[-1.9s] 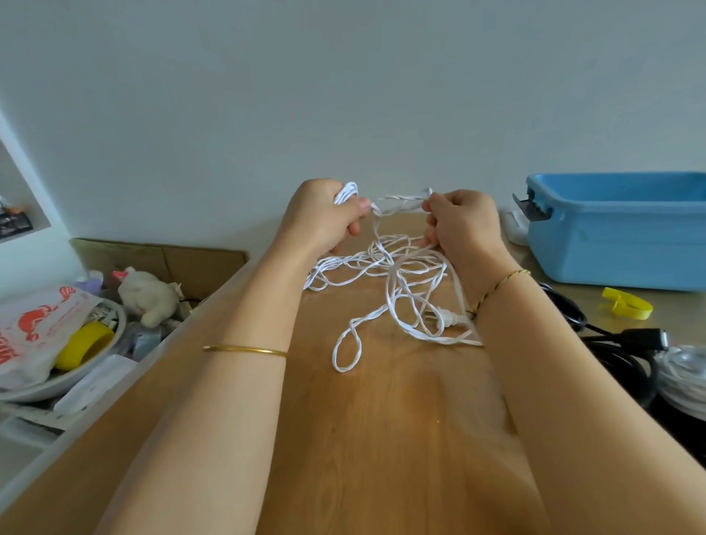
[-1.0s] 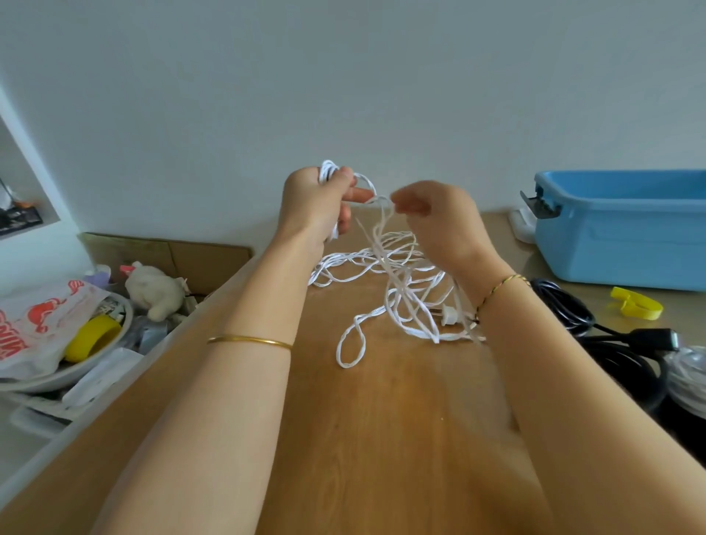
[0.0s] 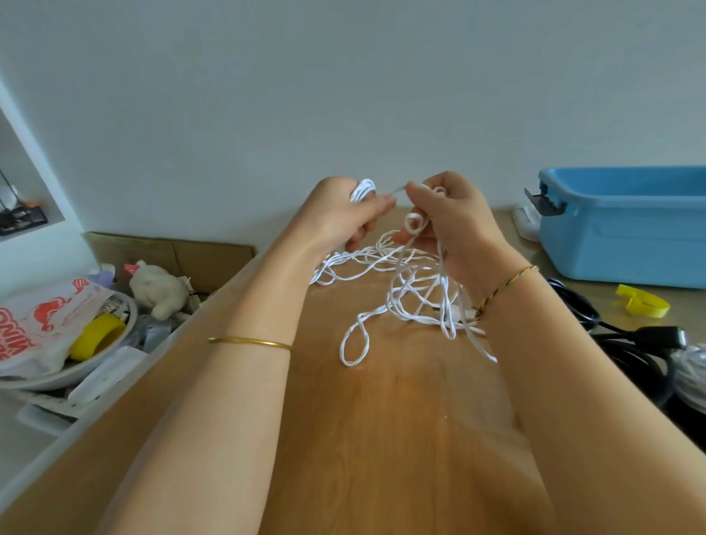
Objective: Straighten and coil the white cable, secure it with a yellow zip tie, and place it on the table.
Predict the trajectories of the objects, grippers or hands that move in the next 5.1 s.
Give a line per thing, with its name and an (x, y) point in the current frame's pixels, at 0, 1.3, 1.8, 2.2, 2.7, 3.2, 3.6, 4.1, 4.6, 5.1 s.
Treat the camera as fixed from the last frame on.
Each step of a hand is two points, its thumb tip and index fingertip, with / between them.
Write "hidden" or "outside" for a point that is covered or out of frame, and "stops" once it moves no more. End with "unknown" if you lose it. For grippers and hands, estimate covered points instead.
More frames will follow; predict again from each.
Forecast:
white power cable with plug: (367, 190) (286, 162) (352, 190) (359, 187) (320, 191) (369, 205) (380, 223) (348, 237) (348, 236) (350, 216)
left hand: (389, 198)/(375, 215) (276, 117)/(270, 118) (352, 151)/(358, 147) (357, 148)/(383, 137) (308, 162)/(300, 143) (398, 211)/(381, 230) (401, 229)/(402, 265) (380, 213)/(383, 260) (384, 212)/(387, 260) (383, 188)/(396, 226)
right hand: (406, 186)/(419, 195) (458, 257)/(457, 262) (423, 229)/(403, 219) (394, 213)/(376, 224) (354, 247)/(361, 258) (423, 191)/(418, 182) (450, 209)/(451, 199) (399, 223)/(396, 188) (395, 214)/(396, 214) (410, 189)/(407, 218)

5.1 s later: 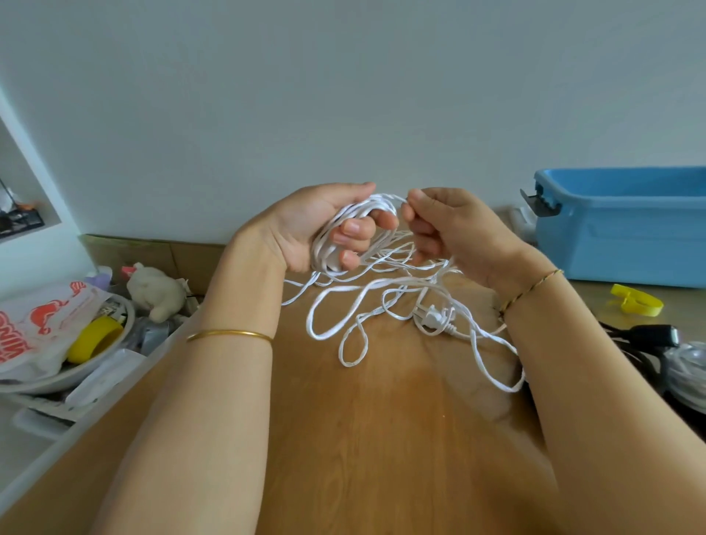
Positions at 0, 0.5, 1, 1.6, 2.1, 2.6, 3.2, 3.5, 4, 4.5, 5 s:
white power cable with plug: (347, 218) (343, 209) (338, 193) (365, 199) (357, 201) (367, 222) (342, 218) (332, 207) (344, 192) (378, 202) (340, 210)
left hand: (380, 190)/(393, 228) (350, 165)/(375, 155) (320, 152)/(333, 154) (376, 214)/(367, 220) (357, 208)/(356, 227) (389, 228)/(385, 257) (376, 182)/(392, 218) (332, 153)/(347, 139) (330, 141)/(345, 151) (381, 217)/(384, 224) (338, 170)/(343, 172)
right hand: (407, 191)/(404, 220) (388, 229)/(375, 237) (382, 300)/(361, 282) (430, 216)/(413, 216) (380, 255)/(372, 259) (432, 173)/(429, 194) (385, 225)/(383, 220) (385, 227)/(377, 245) (374, 266)/(378, 279) (390, 246)/(397, 236) (383, 285)/(389, 291)

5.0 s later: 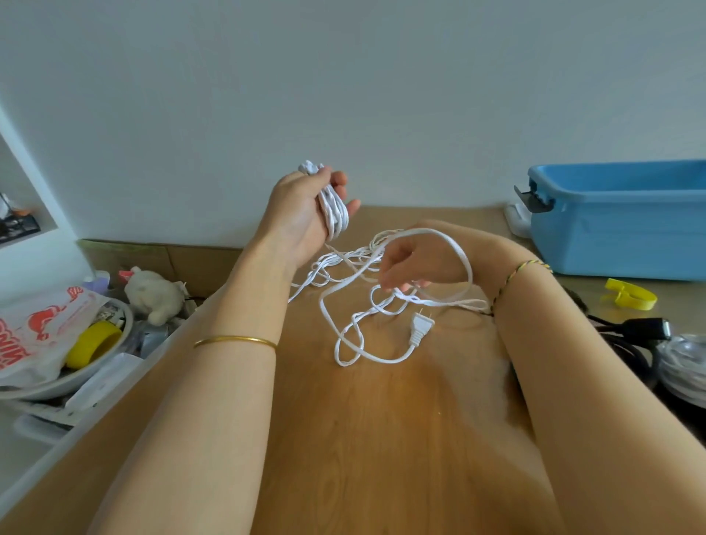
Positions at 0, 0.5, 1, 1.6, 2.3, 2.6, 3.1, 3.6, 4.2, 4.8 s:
white power cable with plug: (333, 210) (367, 203) (356, 195) (353, 193) (348, 190) (343, 196) (368, 204) (369, 205) (369, 209) (340, 207)
left hand: (331, 170)/(336, 172) (394, 215)/(375, 227) (366, 211)/(358, 206) (359, 220)/(357, 213) (364, 216)/(371, 207) (355, 228)/(359, 224) (384, 220)/(379, 231) (387, 216)/(368, 231) (387, 222)/(356, 229) (338, 158)/(337, 147)
right hand: (377, 284)/(384, 289) (393, 231)/(406, 243) (414, 193)/(405, 173) (370, 224)/(376, 226) (392, 204)/(382, 206) (385, 206)/(387, 224) (417, 230)/(397, 213) (380, 204)/(384, 219) (469, 197)/(439, 179) (427, 255)/(406, 260)

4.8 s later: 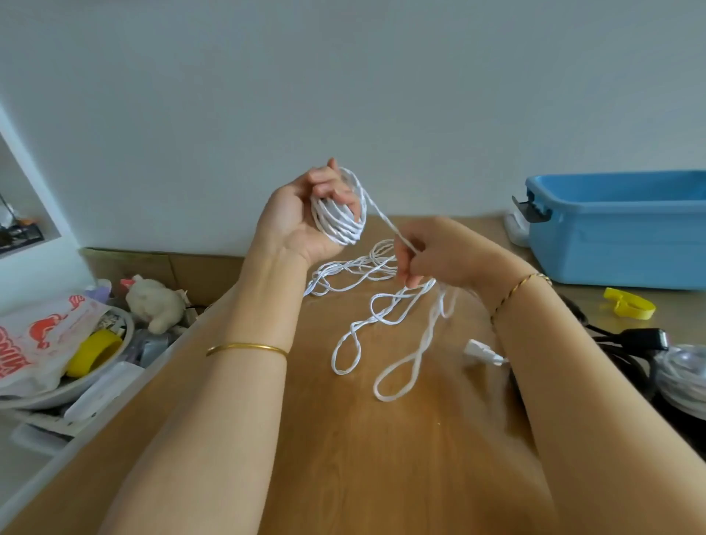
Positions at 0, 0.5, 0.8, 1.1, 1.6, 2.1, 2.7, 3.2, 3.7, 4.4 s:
white power cable with plug: (340, 218) (339, 182) (359, 201) (350, 205) (359, 207) (313, 214) (349, 210) (320, 232) (304, 209) (365, 226)
left hand: (338, 170)/(337, 161) (350, 187)/(352, 176) (366, 227)/(376, 209) (371, 233)/(371, 202) (373, 239)/(376, 218) (330, 190)/(339, 194) (364, 222)/(362, 233) (321, 171)/(315, 178) (283, 175)/(288, 175) (394, 238)/(380, 251)
right hand: (425, 265)/(405, 270) (398, 260)/(383, 266) (430, 219)/(408, 225) (415, 227)/(412, 193) (406, 202)/(407, 212) (423, 253)/(419, 268) (379, 200)/(380, 225) (424, 225)/(417, 248) (347, 267)/(362, 293) (402, 205)/(396, 204)

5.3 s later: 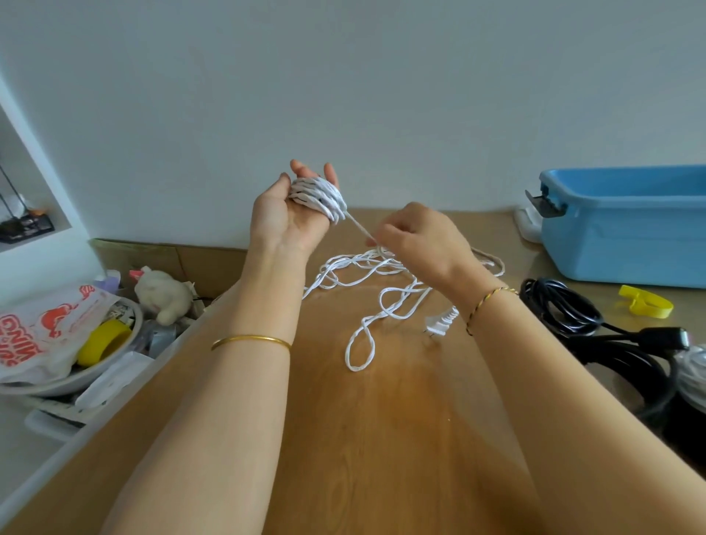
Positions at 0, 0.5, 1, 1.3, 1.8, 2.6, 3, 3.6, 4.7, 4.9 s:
white power cable with plug: (319, 199) (349, 204) (367, 215) (364, 236) (365, 241) (362, 248) (359, 250) (351, 222) (367, 232) (367, 247)
left hand: (295, 173)/(307, 166) (338, 175)/(341, 170) (367, 207)/(380, 235) (384, 219)/(393, 220) (387, 241)/(401, 230) (392, 227)/(391, 236) (402, 224)/(384, 236) (344, 183)/(344, 186) (374, 218)/(380, 231) (393, 238)/(389, 240)
right hand: (377, 231)/(376, 243) (356, 267)/(382, 263) (379, 212)/(392, 222) (384, 201)/(399, 202) (393, 207)/(399, 181) (430, 207)/(415, 201) (409, 202)/(405, 199) (383, 232)/(392, 247) (395, 221)/(394, 216) (395, 212)/(404, 206)

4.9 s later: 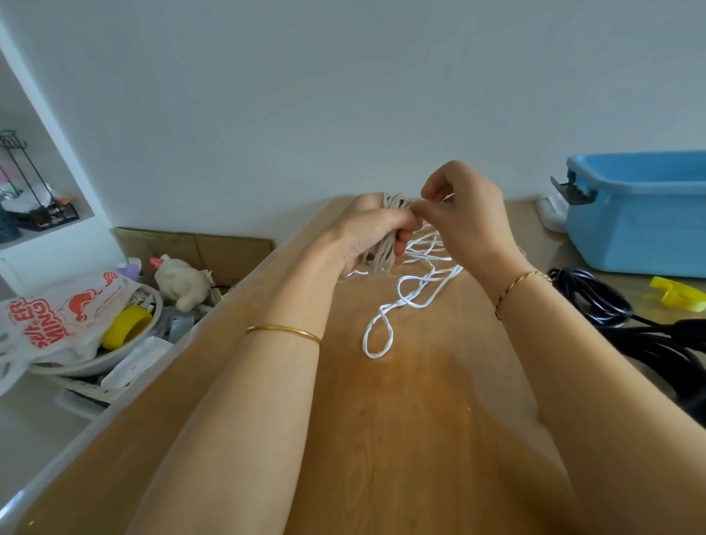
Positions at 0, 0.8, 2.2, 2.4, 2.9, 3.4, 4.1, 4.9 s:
white power cable with plug: (386, 234) (380, 238) (431, 215) (507, 203) (635, 220) (632, 222) (494, 219) (442, 221)
yellow zip tie: (681, 295) (681, 295) (681, 295) (681, 295) (681, 295) (665, 288) (557, 178) (457, 201)
left hand: (413, 225)/(409, 226) (395, 215)/(395, 222) (433, 167)/(426, 177) (512, 143)/(504, 156) (637, 167)/(631, 169) (631, 171)/(624, 174) (484, 159)/(470, 171) (441, 156)/(428, 173)
right hand: (415, 198)/(424, 191) (399, 202)/(379, 220) (441, 180)/(447, 176) (516, 159)/(521, 159) outside (671, 304)/(671, 300) (553, 163)/(547, 193) (456, 183)/(451, 185)

